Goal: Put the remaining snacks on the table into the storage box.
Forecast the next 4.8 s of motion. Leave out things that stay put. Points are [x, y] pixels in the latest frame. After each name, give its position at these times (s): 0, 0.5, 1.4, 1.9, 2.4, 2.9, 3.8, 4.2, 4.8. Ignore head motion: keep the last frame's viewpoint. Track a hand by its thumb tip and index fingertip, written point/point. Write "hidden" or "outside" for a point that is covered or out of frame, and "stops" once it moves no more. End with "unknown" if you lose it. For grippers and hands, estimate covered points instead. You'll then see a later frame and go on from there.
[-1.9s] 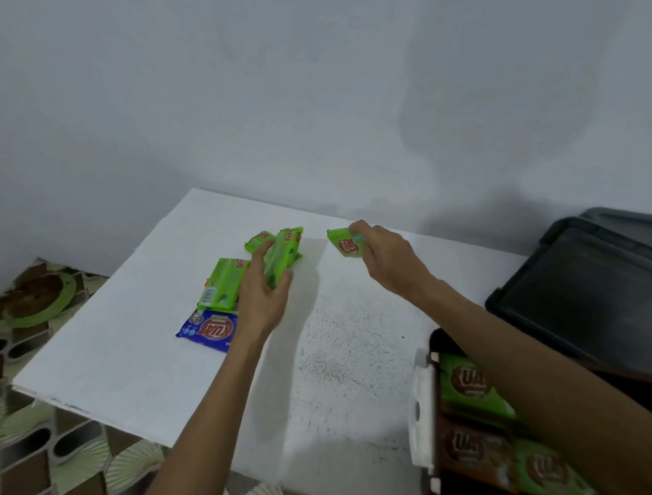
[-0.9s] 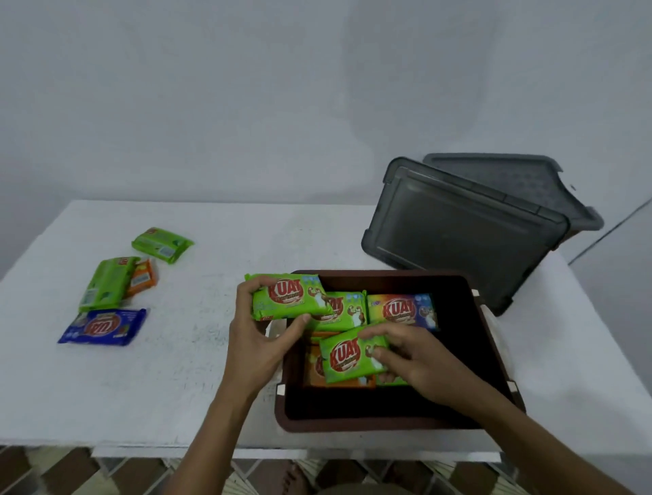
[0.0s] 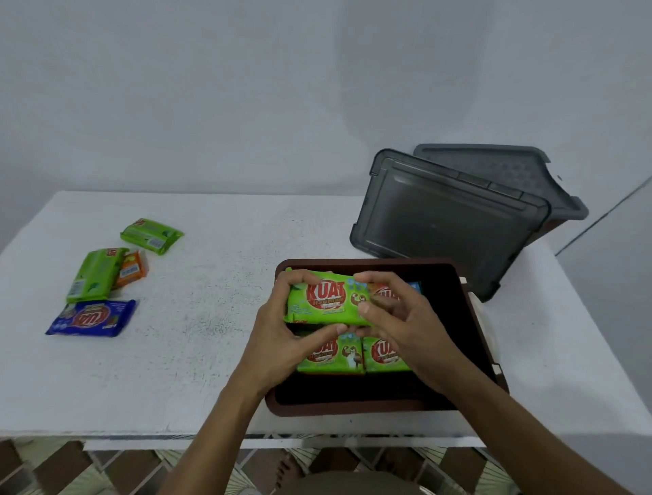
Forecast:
green snack packet: [328, 298] [401, 346] [394, 345] stops
green snack packet: [151, 235] [151, 235] [151, 235] [151, 234] [187, 226] [278, 216] [324, 344] stops
green snack packet: [97, 274] [97, 274] [97, 274] [105, 259] [109, 249] [189, 221] [299, 274] [314, 282] [410, 337]
left hand: [345, 327]/[322, 284] [338, 340]/[333, 303] [212, 280]/[212, 266] [118, 259]/[101, 250] [122, 251]/[106, 232] [194, 216]/[181, 191] [286, 287]/[282, 255] [296, 294]/[294, 260] [315, 308]/[320, 290]
right hand: [363, 306]/[355, 287] [421, 345]/[416, 333] [248, 247]/[251, 241] [148, 253]/[135, 242] [188, 241]/[167, 228] [284, 210]/[272, 196] [342, 344]/[333, 322] [361, 298]/[367, 301] [438, 330]/[426, 319]

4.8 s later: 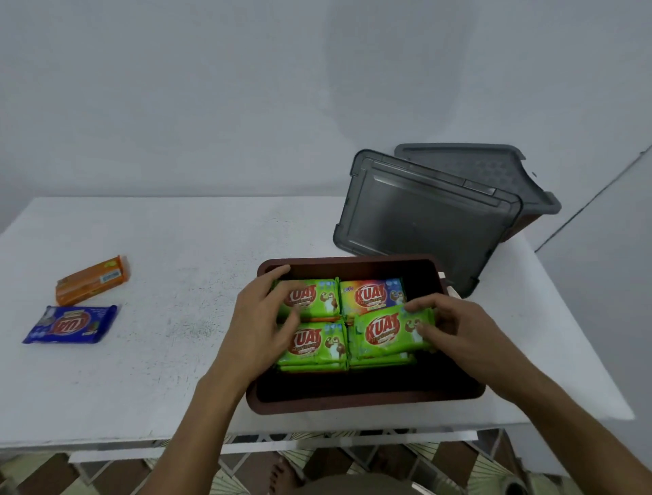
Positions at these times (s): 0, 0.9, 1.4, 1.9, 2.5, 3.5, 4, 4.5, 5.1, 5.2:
green snack packet: [390, 332] [379, 352] stops
orange snack packet: [92, 281] [92, 281] [92, 281] [85, 281] [181, 232] [328, 318] [304, 339] [316, 339] stops
blue snack packet: [71, 324] [71, 324] [68, 320] [74, 322] [115, 278] [259, 294] [264, 281] [317, 278] [378, 334] [378, 334]
left hand: [297, 307]/[302, 288] [245, 304]/[251, 284] [106, 337]/[82, 319] [109, 332]/[69, 310] [123, 264]/[124, 267] [235, 272]/[241, 256] [245, 267]/[235, 246] [304, 265]/[293, 239] [291, 300]/[295, 286] [292, 301]/[294, 288]
right hand: [417, 324]/[405, 313] [293, 274]/[298, 264] [109, 283]/[94, 263] [104, 289]/[95, 271] [197, 226]/[189, 215] [347, 312]/[336, 311] [321, 332]/[307, 315] [341, 287]/[337, 264] [401, 329]/[392, 313] [400, 328]/[392, 309]

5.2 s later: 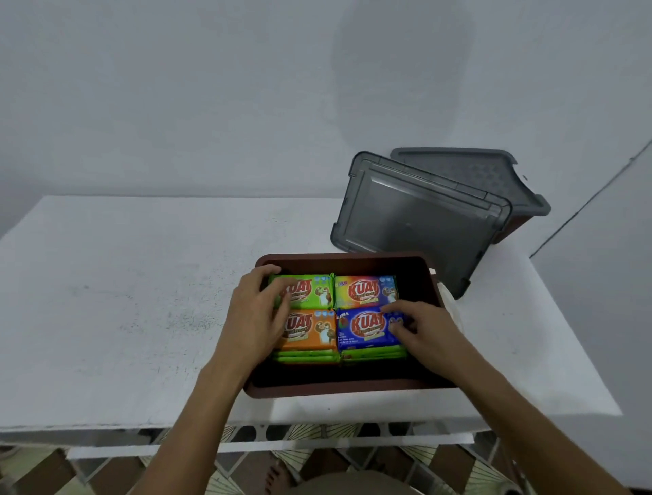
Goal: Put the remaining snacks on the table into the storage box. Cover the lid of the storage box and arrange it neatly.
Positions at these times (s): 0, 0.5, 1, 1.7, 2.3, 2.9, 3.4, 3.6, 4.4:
gray plastic box lid: [420, 219] [420, 219] [405, 228] [372, 253] [344, 315] [346, 315] [345, 317] [344, 317] [415, 288]
brown storage box: [351, 325] [351, 325] [351, 325] [351, 325] [351, 325] [351, 325] [351, 325] [351, 325] [429, 349]
left hand: [287, 293]/[290, 282] [319, 283]/[322, 272] [354, 188]/[339, 190] [298, 184]/[313, 216] [257, 308]/[254, 285] [267, 311]/[237, 289] [272, 310]/[256, 289] [267, 310]/[264, 289] [353, 284]/[345, 260]
right hand: [391, 321]/[384, 303] [403, 296]/[400, 275] [503, 235]/[502, 234] [492, 244]/[466, 253] [434, 302]/[426, 283] [437, 305]/[431, 281] [435, 309]/[441, 279] [433, 308]/[440, 278] [493, 272]/[499, 248]

